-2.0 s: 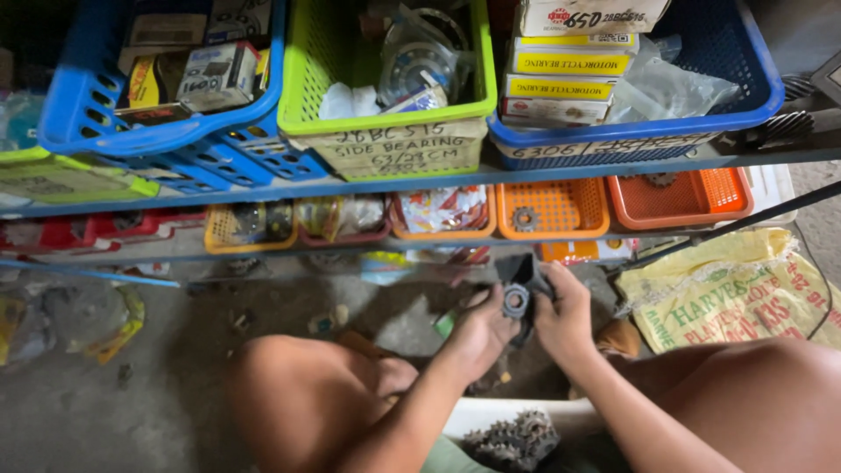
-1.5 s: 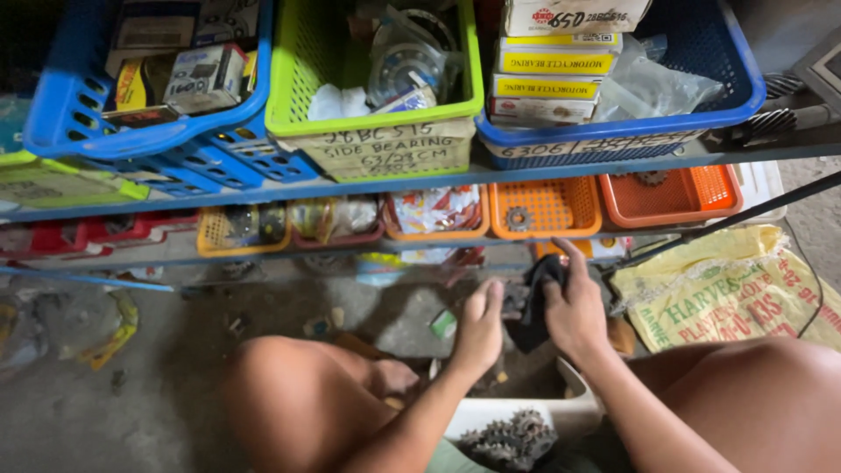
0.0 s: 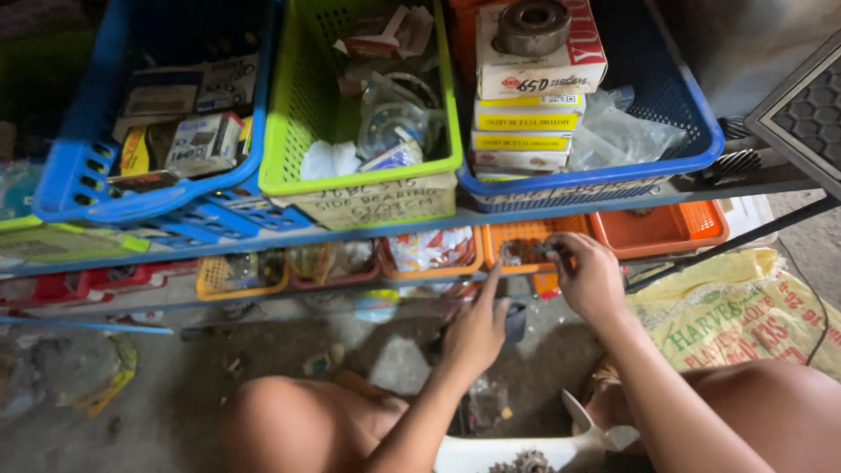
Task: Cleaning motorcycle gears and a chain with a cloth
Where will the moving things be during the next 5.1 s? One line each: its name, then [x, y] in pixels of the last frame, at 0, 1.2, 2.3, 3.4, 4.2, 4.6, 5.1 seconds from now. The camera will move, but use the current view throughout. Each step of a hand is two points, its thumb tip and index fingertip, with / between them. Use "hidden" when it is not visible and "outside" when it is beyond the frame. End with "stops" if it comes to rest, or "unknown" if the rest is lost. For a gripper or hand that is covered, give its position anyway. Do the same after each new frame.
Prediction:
dark cleaning cloth: [513, 322] [506, 314] [475, 421] [482, 393] [487, 346] [505, 356] [531, 297]
small dark sprocket: [557, 254] [532, 249] [516, 256] stops
rusty and dark sprocket pair: hidden hidden hidden [511, 352] [477, 313] [444, 307] [484, 322]
left hand: [504, 306]/[498, 267] [502, 299]/[505, 269] [494, 408]/[492, 386] [498, 332]/[495, 355] [450, 290]/[487, 307] [421, 279]/[460, 298] [477, 306]/[483, 307]
right hand: [551, 259]/[549, 243] [550, 248]/[539, 239] [540, 431]/[522, 399] [522, 368]/[532, 346] [494, 358]/[493, 339] [523, 335]/[531, 343] [549, 293]/[536, 277]

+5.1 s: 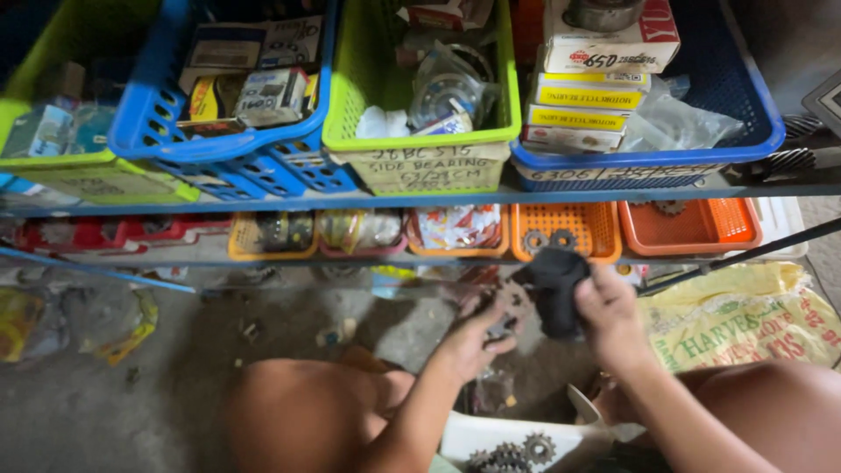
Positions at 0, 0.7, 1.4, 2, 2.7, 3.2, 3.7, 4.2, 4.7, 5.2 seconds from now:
dark cleaning cloth: [557, 289] [524, 326] [515, 317] [522, 335] [539, 327] [533, 326] [530, 324] [535, 331] [534, 331] [533, 303]
rusty and dark sprocket pair: [506, 310] [495, 326] [497, 331] [504, 329] [504, 323] [501, 316] [499, 311] [511, 306] [514, 309] [518, 322]
left hand: [501, 294]/[506, 296] [510, 327]/[516, 329] [506, 331]/[508, 327] [521, 317]/[511, 314] [517, 329]/[512, 317] [520, 321]/[508, 302] [530, 330]/[520, 298] [534, 326]/[515, 289] [550, 324]/[524, 290] [552, 341]/[535, 318]
right hand: [576, 286]/[563, 270] [508, 339]/[516, 311] [514, 325]/[512, 297] [519, 315]/[517, 296] [525, 308]/[519, 298] [516, 316]/[513, 288] [520, 309]/[521, 287] [546, 281]/[537, 286] [548, 277]/[534, 287] [532, 294]/[526, 290]

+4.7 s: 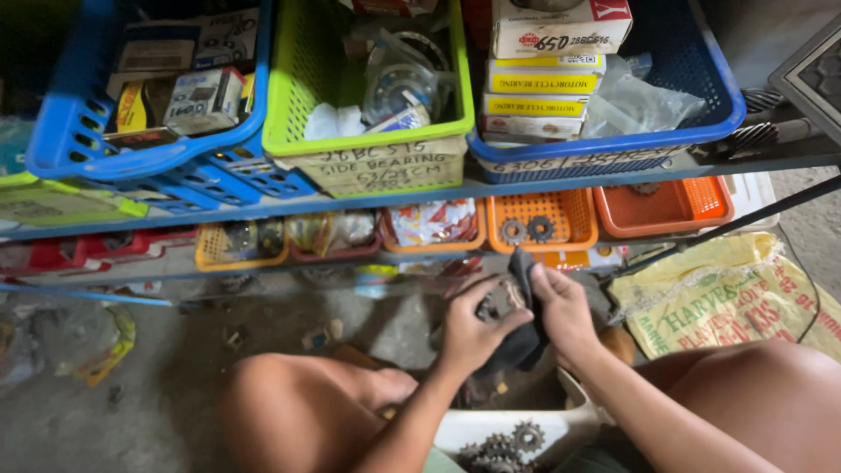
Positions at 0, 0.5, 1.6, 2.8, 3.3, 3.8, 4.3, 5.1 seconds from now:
dark cleaning cloth: [524, 322] [522, 294] [537, 329] [532, 336] [516, 299] [527, 310] [536, 308] [533, 300]
rusty and dark sprocket pair: [502, 302] [508, 314] [514, 331] [494, 299] [486, 303] [488, 302] [479, 300] [481, 295]
left hand: [539, 316]/[512, 281] [542, 333]/[524, 309] [533, 334]/[513, 336] [523, 321]/[508, 267] [515, 315]/[508, 284] [524, 322]/[508, 287] [502, 313]/[492, 291] [509, 319]/[500, 272]
right hand: [537, 267]/[523, 277] [520, 285]/[515, 281] [516, 309]/[522, 301] [509, 317]/[525, 308] [509, 297]/[520, 298] [514, 315]/[530, 313] [534, 309]/[546, 298] [527, 300]/[529, 287]

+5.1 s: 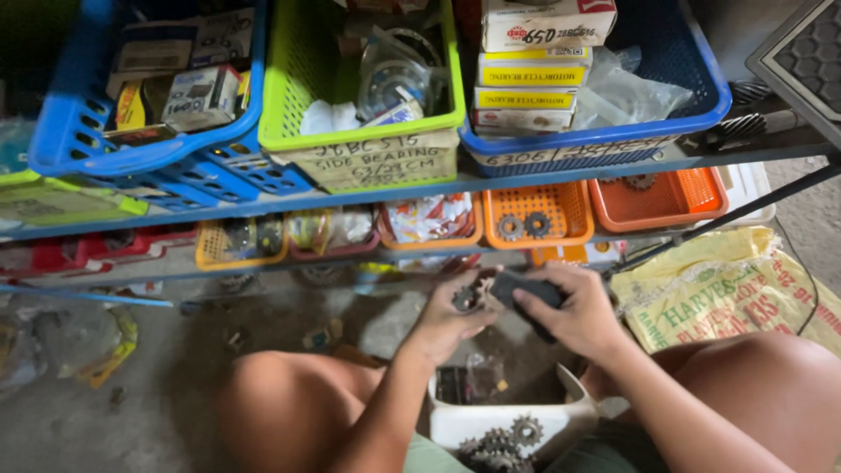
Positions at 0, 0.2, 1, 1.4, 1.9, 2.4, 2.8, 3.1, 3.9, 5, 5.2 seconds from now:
dark cleaning cloth: [527, 298] [531, 335] [553, 294] [531, 334] [531, 337] [530, 332] [530, 338] [530, 312] [521, 310] [535, 296] [538, 304]
rusty and dark sprocket pair: [474, 294] [479, 295] [501, 309] [502, 313] [499, 309] [506, 311] [487, 301] [502, 302] [483, 299] stops
left hand: [502, 317]/[494, 271] [508, 322]/[497, 269] [522, 338]/[520, 291] [533, 337]/[518, 288] [504, 319]/[520, 278] [499, 305]/[525, 280] [497, 311]/[502, 270] [503, 308]/[515, 277] [507, 315]/[503, 292] [504, 322]/[500, 272] [508, 326]/[497, 275]
right hand: [520, 298]/[522, 286] [513, 299]/[518, 293] [545, 269]/[549, 262] [525, 289]/[536, 292] [520, 285]/[520, 281] [520, 289]/[520, 297] [507, 309]/[515, 313] [513, 288]/[516, 295] [515, 315]/[528, 312] [531, 296]/[523, 286] [526, 304]/[525, 294]

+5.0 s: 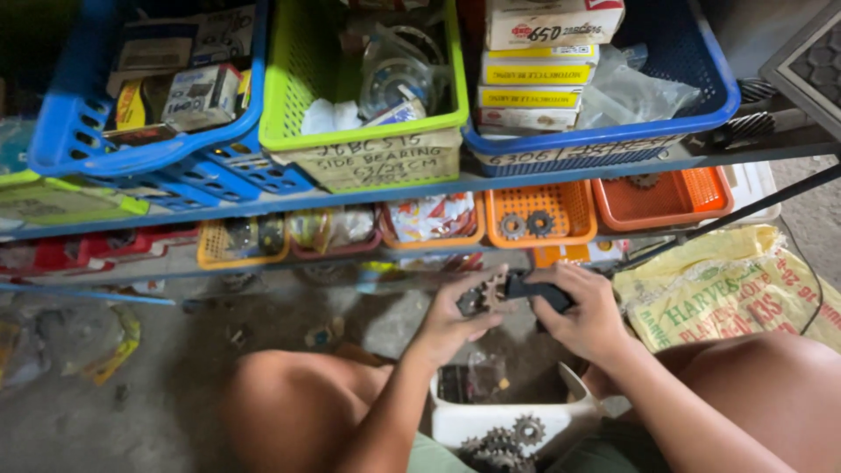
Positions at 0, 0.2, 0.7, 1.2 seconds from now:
dark cleaning cloth: [539, 294] [541, 302] [539, 317] [533, 333]
left hand: [507, 320]/[503, 269] [511, 323]/[500, 273] [519, 332]/[515, 280] [510, 319]/[511, 272]
right hand: [534, 294]/[526, 283] [529, 301]/[528, 291] [522, 308]/[521, 307] [521, 298]/[515, 306]

